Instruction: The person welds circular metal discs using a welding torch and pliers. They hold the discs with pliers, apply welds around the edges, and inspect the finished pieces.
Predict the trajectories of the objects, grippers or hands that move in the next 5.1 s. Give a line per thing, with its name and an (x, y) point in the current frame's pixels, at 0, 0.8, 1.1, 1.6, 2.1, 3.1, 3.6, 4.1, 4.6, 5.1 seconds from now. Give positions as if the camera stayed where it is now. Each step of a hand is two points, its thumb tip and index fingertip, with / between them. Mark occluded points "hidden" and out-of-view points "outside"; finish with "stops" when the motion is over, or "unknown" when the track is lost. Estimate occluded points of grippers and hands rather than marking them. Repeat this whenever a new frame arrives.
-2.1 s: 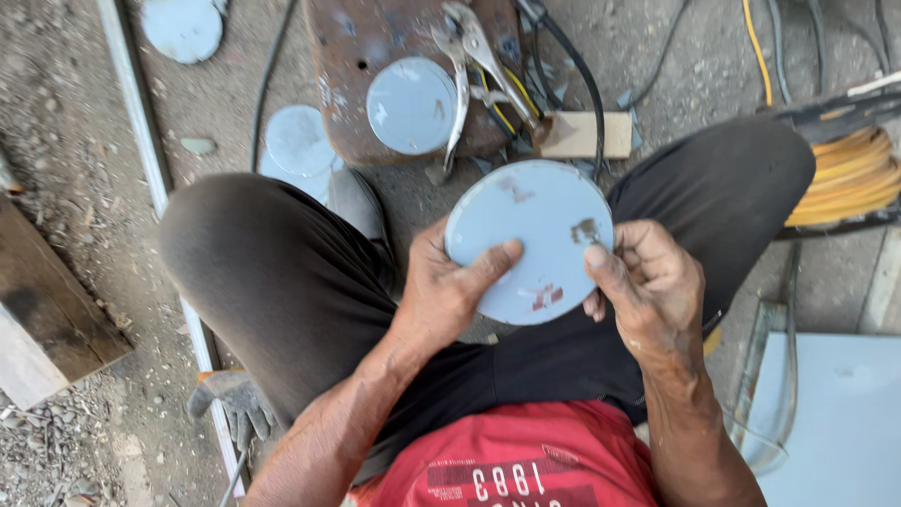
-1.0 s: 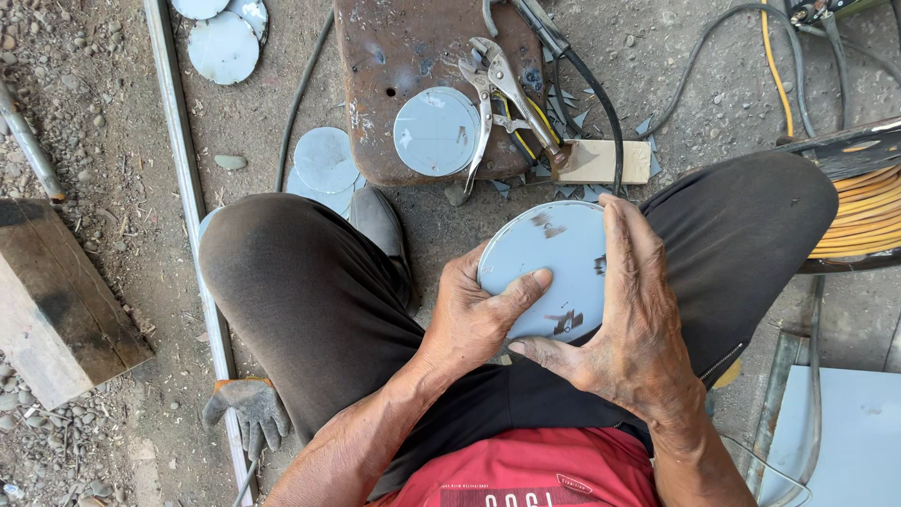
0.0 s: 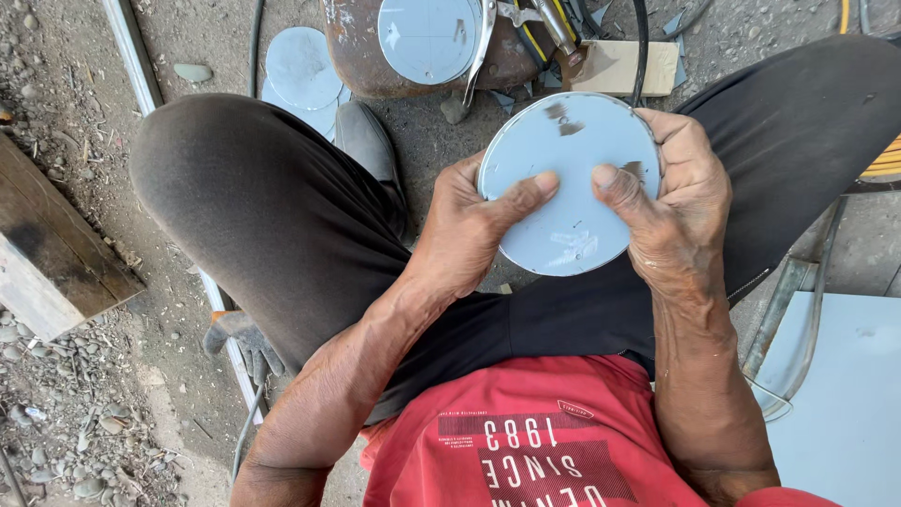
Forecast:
stack of light blue metal discs: (569, 183) (587, 157) (585, 168) (594, 176) (580, 182) (534, 150) (560, 71) outside outside outside
silver locking pliers: (515, 25) (515, 25) (515, 25) (515, 25) (515, 25) (515, 25) (515, 25) outside (513, 0) outside
left hand: (543, 186)/(553, 163) (536, 212)/(546, 176) (536, 220)/(548, 193) (542, 225)/(522, 228) (550, 211)/(554, 187) (496, 174)/(502, 143) (517, 123)/(515, 85) outside outside outside
right hand: (597, 168)/(623, 121) (615, 152)/(654, 90) (615, 168)/(658, 104) (627, 175)/(657, 142) (607, 178)/(636, 144) (608, 175)/(591, 185) (638, 95)/(635, 128) (551, 38)/(563, 26) (548, 42)/(570, 8) outside

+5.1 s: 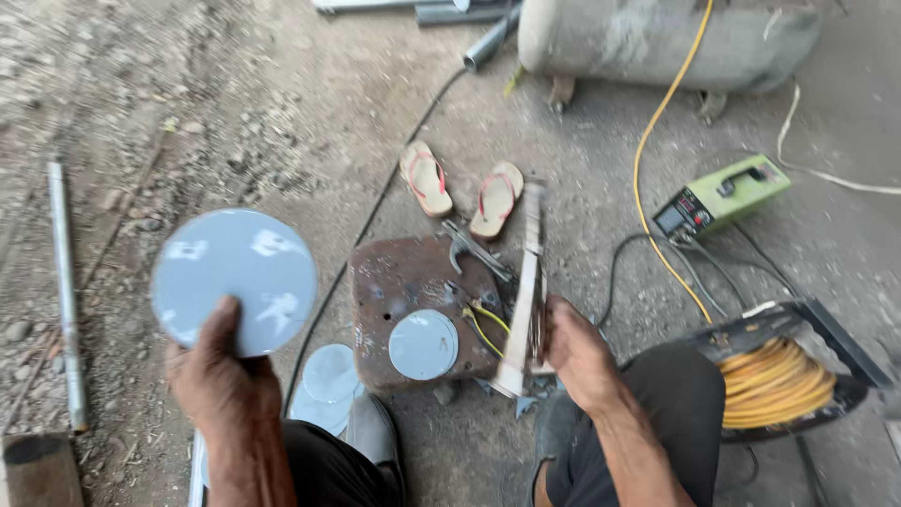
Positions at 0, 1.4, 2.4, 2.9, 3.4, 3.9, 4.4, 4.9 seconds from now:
stack of light blue metal discs: (234, 282) (445, 302) (476, 341) (484, 357) (480, 356) (480, 352) (423, 356) (441, 290)
silver locking pliers: (525, 296) outside (584, 502) (579, 500) (563, 465) (546, 442) (497, 443) (474, 390)
left hand: (226, 305)/(204, 286) (430, 314)/(425, 288) (463, 355)/(462, 325) (472, 369)/(473, 340) (471, 369)/(472, 339) (475, 371)/(475, 347) (420, 376)/(417, 353) (432, 360)/(434, 349)
right hand: (558, 313)/(527, 302) outside outside/(558, 497) outside/(546, 442) (552, 494)/(545, 429) (540, 463)/(540, 411) (493, 471)/(511, 440) (464, 426)/(482, 415)

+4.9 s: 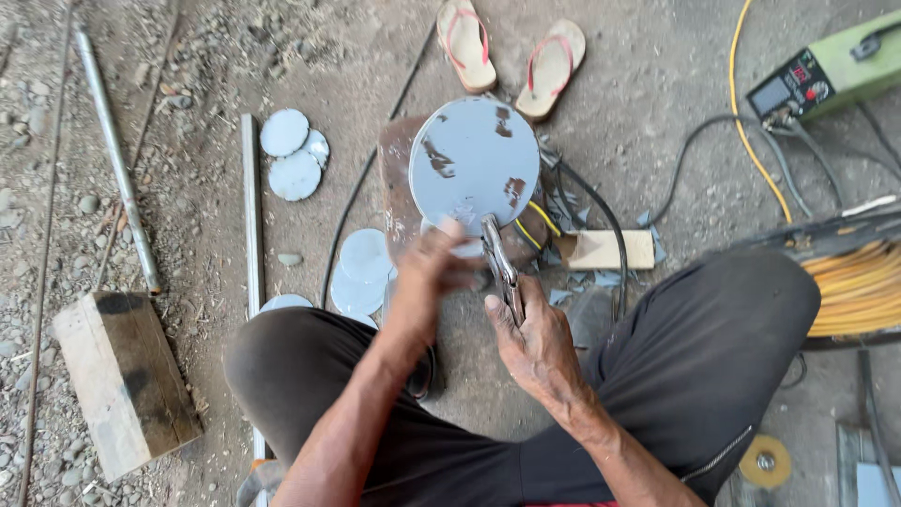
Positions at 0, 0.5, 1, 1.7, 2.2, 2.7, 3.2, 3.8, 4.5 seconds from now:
stack of light blue metal discs: (474, 165) (478, 141) (443, 140) (451, 159) (475, 194) (486, 209) (489, 217) (490, 221) (502, 236)
silver locking pliers: (503, 270) (496, 265) (366, 221) (364, 220) (376, 235) (389, 239) (392, 241) (392, 243) (410, 231)
yellow and black handled pliers: (534, 224) (534, 224) (520, 208) (537, 208) (618, 242) (617, 260) (602, 268) (603, 268) (591, 291)
left hand: (459, 236)/(464, 229) (519, 290)/(517, 279) (370, 236)/(349, 245) (382, 234)/(355, 236) (395, 253)/(364, 246) (404, 258)/(368, 250) (405, 263)/(367, 255) (406, 265)/(371, 255) (413, 244)/(387, 240)
right hand: (489, 303)/(510, 297) (495, 329)/(518, 273) (509, 232)/(530, 208) (541, 194)/(539, 203) (646, 282)/(633, 255) (626, 312)/(630, 287) (621, 318)/(636, 298) (619, 320)/(634, 296) (595, 328)/(602, 304)

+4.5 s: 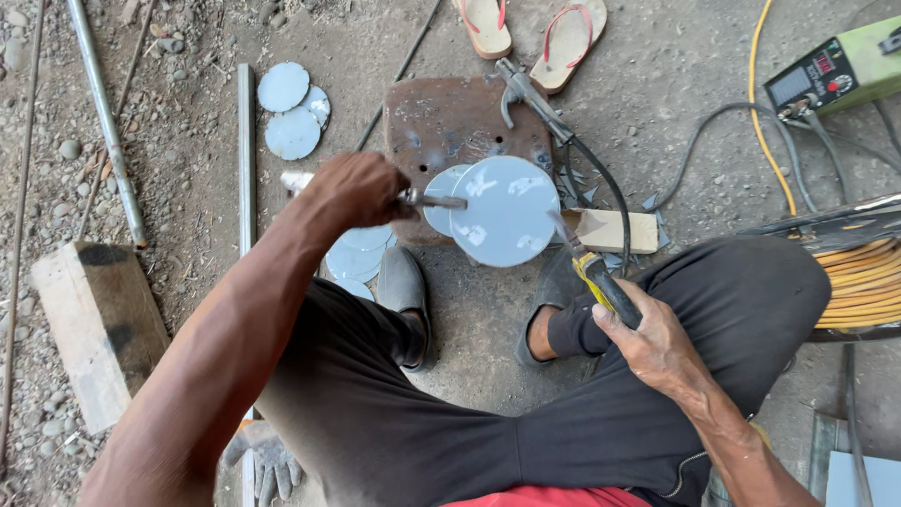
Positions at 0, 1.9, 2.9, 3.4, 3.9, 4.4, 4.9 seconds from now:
stack of light blue metal discs: (504, 210) (454, 174) (436, 200) (436, 192) (439, 199) (445, 190) (449, 193)
silver locking pliers: (411, 199) (397, 105) (344, 128) (345, 125) (344, 128) (352, 124) (347, 132)
yellow and black handled pliers: (591, 270) (471, 227) (458, 250) (462, 239) (465, 245) (474, 230) (492, 239)
welding electrode holder: (531, 99) (531, 99) (635, 105) (614, 187) (566, 113) (563, 105) (563, 105)
left hand: (413, 212)/(387, 207) (496, 251)/(491, 261) (464, 288)/(451, 286) (472, 282)/(455, 282) (478, 290)/(458, 288) (500, 252)/(475, 274) (492, 254)/(473, 290)
right hand: (592, 308)/(599, 285) (575, 154)/(601, 97) (624, 172)/(633, 175) (637, 255)/(623, 253) (587, 161)/(590, 166) (525, 246)/(532, 253) (485, 276)/(487, 264)

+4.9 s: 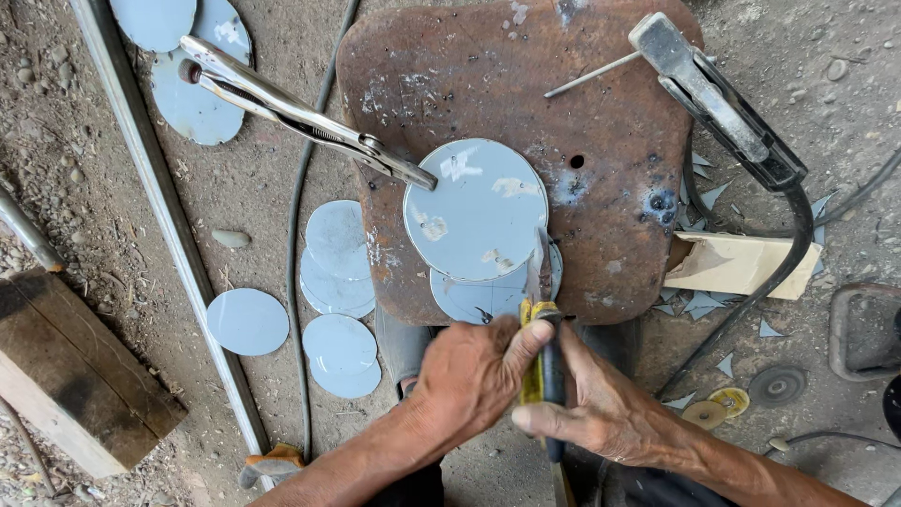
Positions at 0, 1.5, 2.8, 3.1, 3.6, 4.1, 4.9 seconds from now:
stack of light blue metal discs: (476, 210) (484, 210) (442, 200) (452, 190) (452, 192) (457, 185) (445, 187)
silver locking pliers: (298, 118) (305, 112) (280, 86) (273, 97) (271, 109) (274, 123) (264, 127)
yellow and black handled pliers: (542, 331) (593, 328) (520, 318) (502, 310) (502, 309) (515, 295) (502, 296)
welding electrode holder: (718, 104) (718, 104) (718, 104) (718, 104) (734, 92) (653, 274) (638, 268)
left hand: (539, 332)/(508, 359) (494, 268)/(506, 274) (555, 373)/(547, 348) (522, 371)/(507, 358) (527, 369)/(515, 348) (539, 356)/(522, 336) (526, 357)/(507, 338)
right hand: (530, 411)/(529, 322) (599, 378)/(609, 323) (541, 430)/(542, 325) (759, 240)/(796, 194) (744, 170)/(770, 138) (664, 326)/(687, 258) (633, 323)/(654, 267)

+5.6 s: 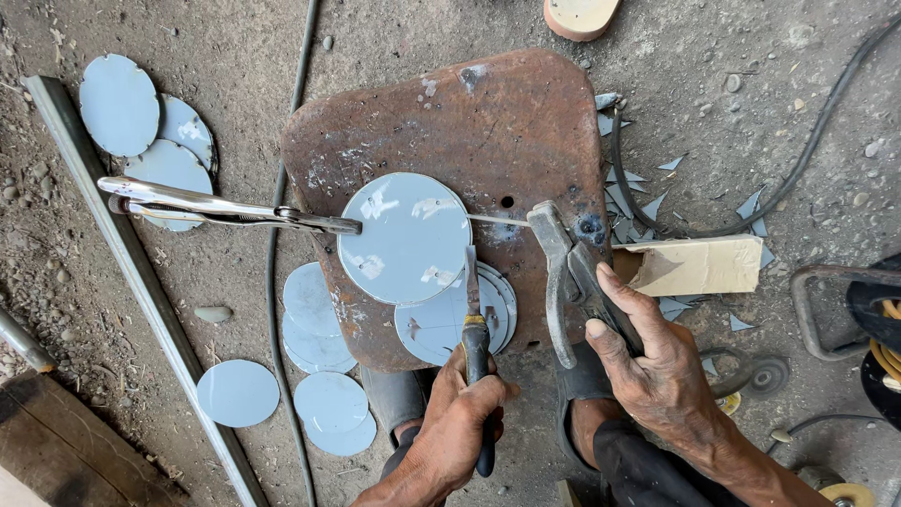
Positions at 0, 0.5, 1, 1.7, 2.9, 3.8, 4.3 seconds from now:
welding electrode holder: (576, 282) (570, 283) (580, 283) (589, 277) (611, 270) (586, 277) (582, 276)
right hand: (592, 336)/(602, 277) (590, 338)/(597, 277) (596, 334)/(608, 275) (599, 331)/(611, 273) (623, 329)/(641, 268) (600, 333)/(612, 274) (602, 328)/(614, 274)

